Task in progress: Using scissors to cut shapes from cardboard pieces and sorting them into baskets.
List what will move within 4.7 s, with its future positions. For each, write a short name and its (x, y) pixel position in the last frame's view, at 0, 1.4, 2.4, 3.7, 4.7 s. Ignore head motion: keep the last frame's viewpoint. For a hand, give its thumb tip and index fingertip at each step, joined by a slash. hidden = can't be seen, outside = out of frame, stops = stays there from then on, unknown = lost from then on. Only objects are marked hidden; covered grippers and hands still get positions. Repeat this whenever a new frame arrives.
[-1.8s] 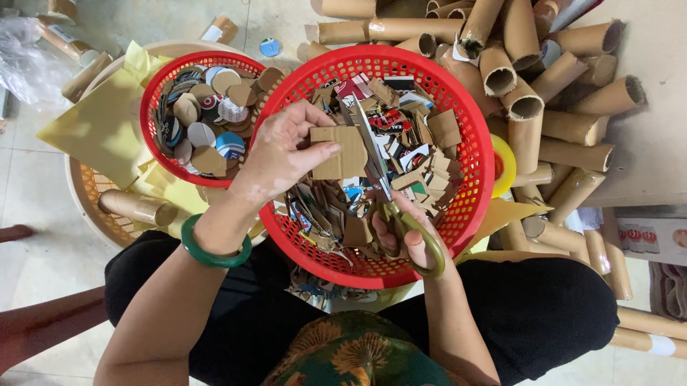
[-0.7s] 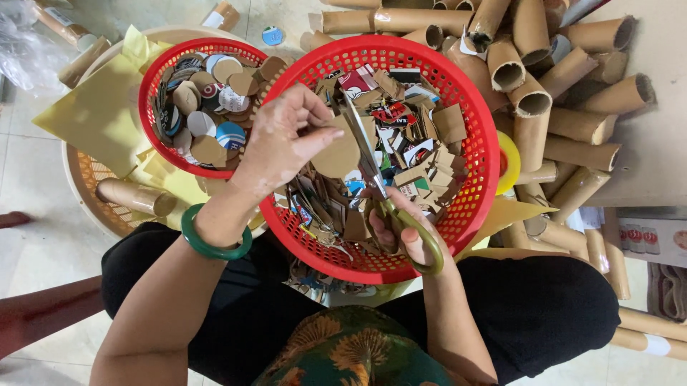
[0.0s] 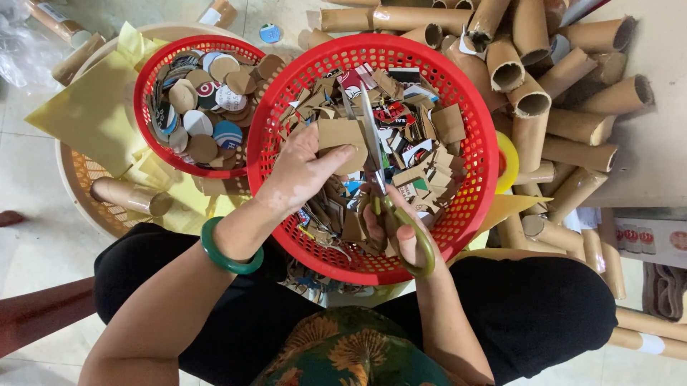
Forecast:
olive-handled scissors: (382, 188) (374, 186) (375, 188) (377, 187) (404, 170)
brown cardboard piece: (342, 146) (334, 148) (322, 147) (326, 156) (212, 110)
left hand: (350, 150)/(350, 135) (349, 153)/(351, 135) (333, 156)/(339, 130) (336, 162)/(338, 154) (329, 165)/(349, 136)
right hand: (410, 236)/(366, 185) (408, 239)/(363, 184) (416, 241)/(359, 195) (409, 234)/(364, 193) (417, 190)/(391, 171)

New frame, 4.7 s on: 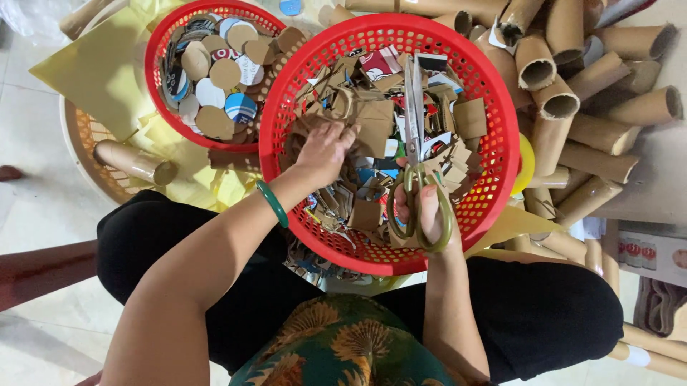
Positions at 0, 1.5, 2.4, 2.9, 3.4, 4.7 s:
olive-handled scissors: (415, 161) (388, 175) (397, 173) (393, 169) (393, 173) (390, 180)
white cardboard piece: hidden (353, 135) (355, 133) (362, 131) (355, 125) (353, 149)
left hand: (331, 148)/(355, 119) (348, 126)/(334, 112) (354, 122)/(347, 114) (357, 131)/(362, 124) (353, 126)/(354, 119) (352, 136)/(353, 125)
right hand: (430, 183)/(400, 160) (416, 235)/(372, 169) (436, 228)/(379, 183) (430, 226)/(377, 167) (425, 229)/(375, 174) (432, 245)/(372, 178)

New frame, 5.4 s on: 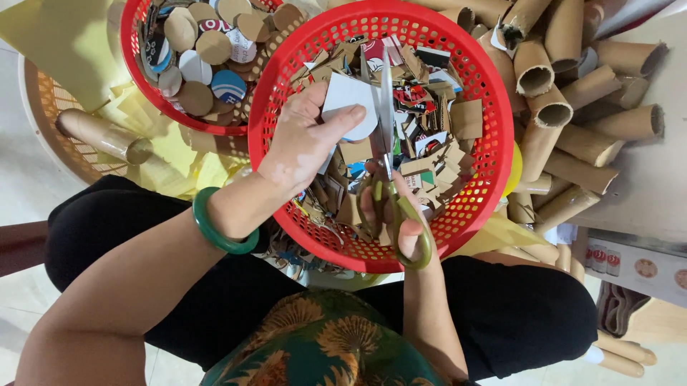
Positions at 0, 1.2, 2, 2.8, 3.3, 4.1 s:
white cardboard piece: (349, 107) (353, 122) (348, 122) (350, 137) (346, 125) (345, 133)
left hand: (360, 114)/(363, 98) (362, 126)/(367, 108) (355, 125)/(353, 113) (360, 130)/(358, 118) (349, 118)/(351, 107) (349, 123)/(348, 112)

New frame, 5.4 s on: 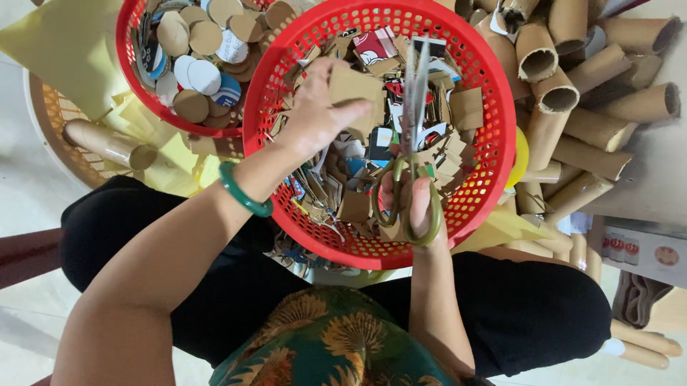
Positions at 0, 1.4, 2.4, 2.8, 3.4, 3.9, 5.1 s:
olive-handled scissors: (410, 150) (382, 165) (384, 159) (383, 158) (376, 161) stops
brown cardboard piece: (355, 99) (345, 126) (338, 115) (336, 106) (323, 110) (335, 117) (331, 101)
left hand: (371, 115)/(342, 67) (350, 140)/(336, 86) (340, 110)/(334, 84) (338, 100)/(317, 69) (333, 94)/(312, 70) (350, 122)/(348, 99) (346, 110)/(347, 89)
right hand: (427, 180)/(394, 146) (424, 226)/(363, 161) (423, 216)/(367, 158) (413, 219)/(365, 162) (408, 219)/(362, 170) (412, 219)/(357, 160) (410, 214)/(359, 164)

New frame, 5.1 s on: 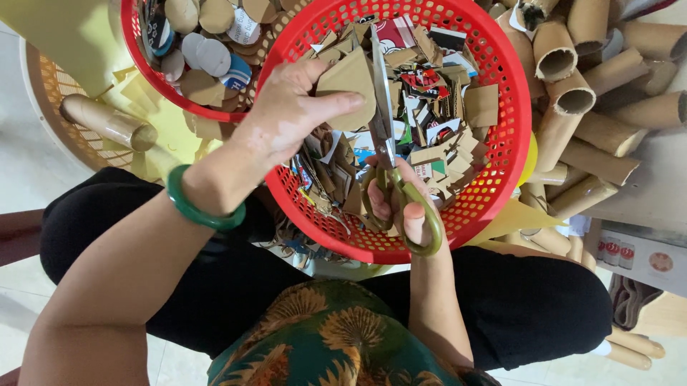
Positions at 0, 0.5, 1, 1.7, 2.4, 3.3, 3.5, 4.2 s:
olive-handled scissors: (390, 153) (391, 154) (389, 157) (388, 158) (386, 156) (430, 133) (429, 135) (407, 148)
brown cardboard piece: (347, 94) (352, 107) (349, 114) (347, 120) (343, 109) (197, 23) stops
cardboard piece with a blue printed side: hidden hidden hidden hidden hidden (373, 102) (379, 100) (387, 87)
left hand: (360, 105)/(362, 82) (363, 110)/(364, 104) (362, 120)/(365, 112) (356, 128)/(357, 110) (345, 112)/(348, 103) (279, 40)/(270, 40) (365, 130)/(375, 87) (370, 84)/(368, 65)
right hand: (424, 213)/(369, 160) (430, 215)/(369, 158) (427, 217)/(368, 156) (426, 220)/(367, 161) (422, 212)/(368, 162) (454, 168)/(409, 138) (448, 166)/(411, 138) (444, 198)/(390, 140)

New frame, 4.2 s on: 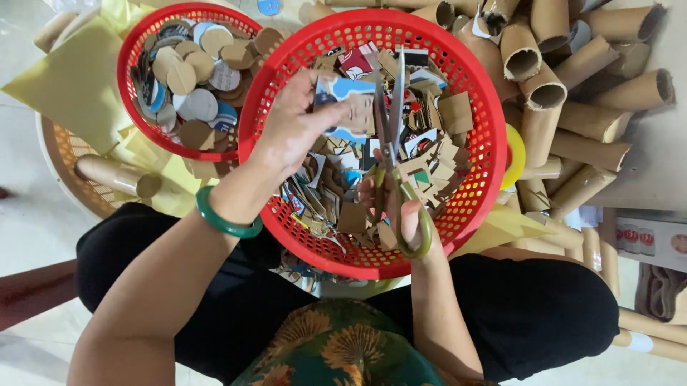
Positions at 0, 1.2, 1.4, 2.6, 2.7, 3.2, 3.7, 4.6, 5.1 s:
olive-handled scissors: (389, 159) (392, 164) (392, 160) (391, 171) (389, 173) (387, 172) (385, 171) (375, 175) (375, 174)
cardboard piece with a blue printed side: (346, 107) (369, 86) (372, 100) (353, 123) (357, 140) (349, 129) (347, 132) (335, 143) (337, 149)
left hand: (344, 104)/(341, 88) (355, 112)/(335, 66) (362, 127)/(357, 97) (340, 141)/(344, 120) (340, 150)/(346, 129) (330, 138)/(332, 123) (329, 134)/(328, 118) (325, 133)/(324, 120) (330, 132)/(322, 126)
right hand: (424, 203)/(376, 153) (431, 217)/(371, 153) (412, 219)/(377, 149) (433, 229)/(368, 174) (430, 232)/(369, 169) (420, 231)/(366, 176) (421, 228)/(365, 178) (413, 228)/(360, 175) (414, 230)/(356, 173)

